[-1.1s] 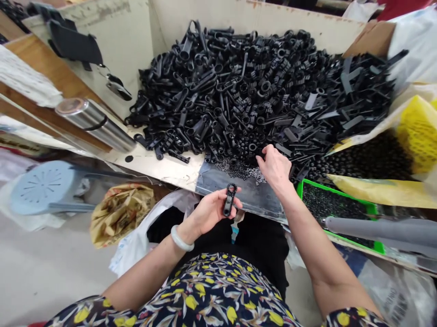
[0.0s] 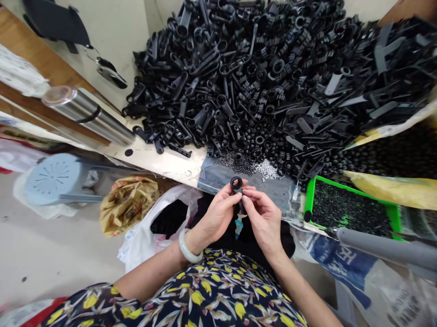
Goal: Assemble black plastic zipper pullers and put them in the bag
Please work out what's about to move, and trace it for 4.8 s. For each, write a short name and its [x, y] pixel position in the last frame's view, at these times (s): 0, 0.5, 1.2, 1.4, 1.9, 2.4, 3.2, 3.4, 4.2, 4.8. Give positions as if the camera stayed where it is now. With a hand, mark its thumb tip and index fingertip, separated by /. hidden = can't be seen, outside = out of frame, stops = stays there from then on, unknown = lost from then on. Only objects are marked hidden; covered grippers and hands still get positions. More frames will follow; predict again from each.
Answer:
black plastic zipper puller: [237, 193] [238, 192] [239, 197] [238, 197] [241, 197] [242, 197] [243, 199] [242, 201] [236, 200] [241, 193]
left hand: [243, 194]/[246, 183] [247, 194]/[249, 189] [241, 208]/[235, 172] [238, 208]/[233, 174] [237, 209]/[232, 174] [238, 204]/[231, 181] [243, 211]/[248, 202] [241, 211]/[246, 202] [239, 211]/[242, 209] [241, 209]/[245, 194]
right hand: [245, 198]/[243, 194] [248, 200]/[244, 196] [238, 201]/[238, 198] [237, 200]/[236, 198] [234, 205]/[229, 195] [238, 201]/[234, 195] [237, 206]/[229, 196] [236, 206]/[228, 198] [229, 206]/[221, 199] [238, 195]/[228, 192]

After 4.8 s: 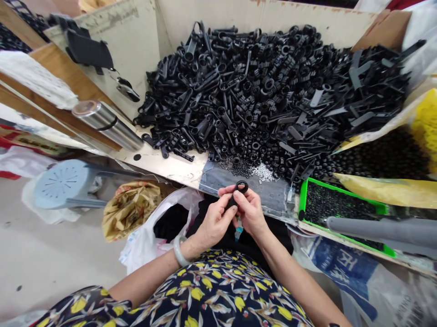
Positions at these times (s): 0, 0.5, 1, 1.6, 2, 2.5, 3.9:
black plastic zipper puller: [238, 192] [233, 199] [230, 201] [227, 188] [229, 185] [238, 189] [236, 186]
left hand: [238, 205]/[242, 193] [231, 213]/[226, 182] [236, 210]/[241, 192] [235, 200]/[232, 179] [217, 178]/[217, 168] [237, 187]/[237, 193] [252, 163]/[260, 161]
right hand: [235, 191]/[226, 190] [229, 206]/[223, 196] [224, 206]/[228, 211] [232, 188]/[222, 185] [236, 192]/[227, 185] [276, 156]/[272, 155] [293, 110]/[294, 106]

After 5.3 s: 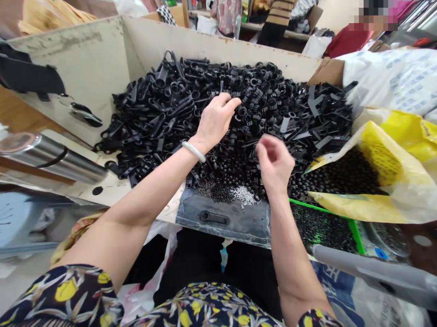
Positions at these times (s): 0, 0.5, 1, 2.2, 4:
flat black plastic strip: [259, 144] [249, 206] hidden hidden hidden
left hand: [233, 113]/[241, 105] [236, 183]/[234, 187] [234, 192]/[238, 191] [229, 223]/[229, 219] [226, 222]/[228, 221]
right hand: [258, 146]/[260, 137] [248, 215]/[242, 213] [245, 208]/[241, 208] [246, 207]/[244, 208] unknown

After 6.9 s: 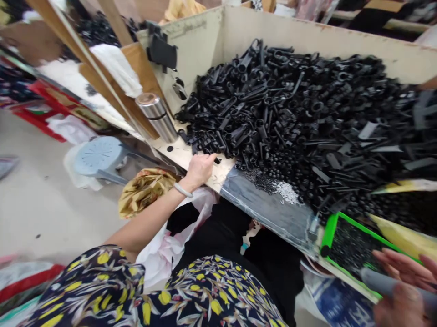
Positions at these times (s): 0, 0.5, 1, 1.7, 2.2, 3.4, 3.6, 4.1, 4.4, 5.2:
black plastic zipper puller: [216, 161] [239, 192] [254, 211] [249, 210] [247, 211] [239, 181] [241, 181] [236, 181] [243, 190] [250, 195]
left hand: [210, 162]/[216, 156] [237, 207]/[238, 211] [249, 210]/[253, 201] [254, 216]/[254, 212] [253, 218]/[248, 215] [242, 182]/[244, 181] [243, 182]/[245, 180] [241, 184]/[239, 187] [258, 196]/[253, 196] [266, 200]/[259, 199]

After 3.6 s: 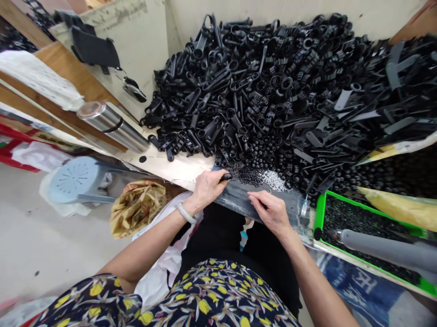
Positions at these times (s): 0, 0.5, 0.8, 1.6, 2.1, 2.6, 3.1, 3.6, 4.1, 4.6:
black plastic zipper puller: [224, 178] [218, 180] [223, 189] [231, 194] [231, 196] [232, 197] [230, 198] [233, 201] [230, 207] [229, 203]
left hand: [226, 179]/[228, 176] [224, 182]/[222, 185] [239, 193]/[235, 193] [247, 197]/[241, 197] [247, 199]/[239, 200] [247, 202]/[239, 199] [244, 198]/[240, 184] [248, 201]/[243, 186] [246, 206]/[241, 199] [247, 206]/[239, 197]
right hand: [252, 198]/[247, 197] [252, 199]/[247, 197] [270, 192]/[267, 190] [257, 195]/[256, 195] [250, 200]/[249, 200] [249, 204]/[246, 204] [245, 206]/[243, 199] [249, 207]/[248, 204] stops

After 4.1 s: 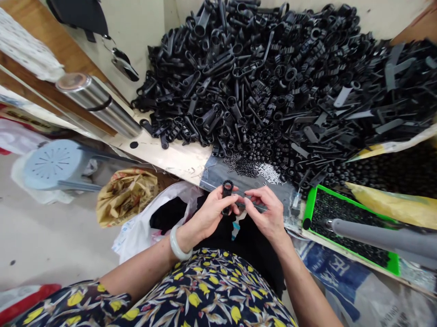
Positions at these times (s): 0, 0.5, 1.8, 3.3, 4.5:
left hand: [243, 196]/[237, 190] [244, 196]/[236, 187] [241, 203]/[238, 199] stops
right hand: [247, 199]/[246, 196] [246, 200]/[244, 196] [241, 201]/[236, 198] stops

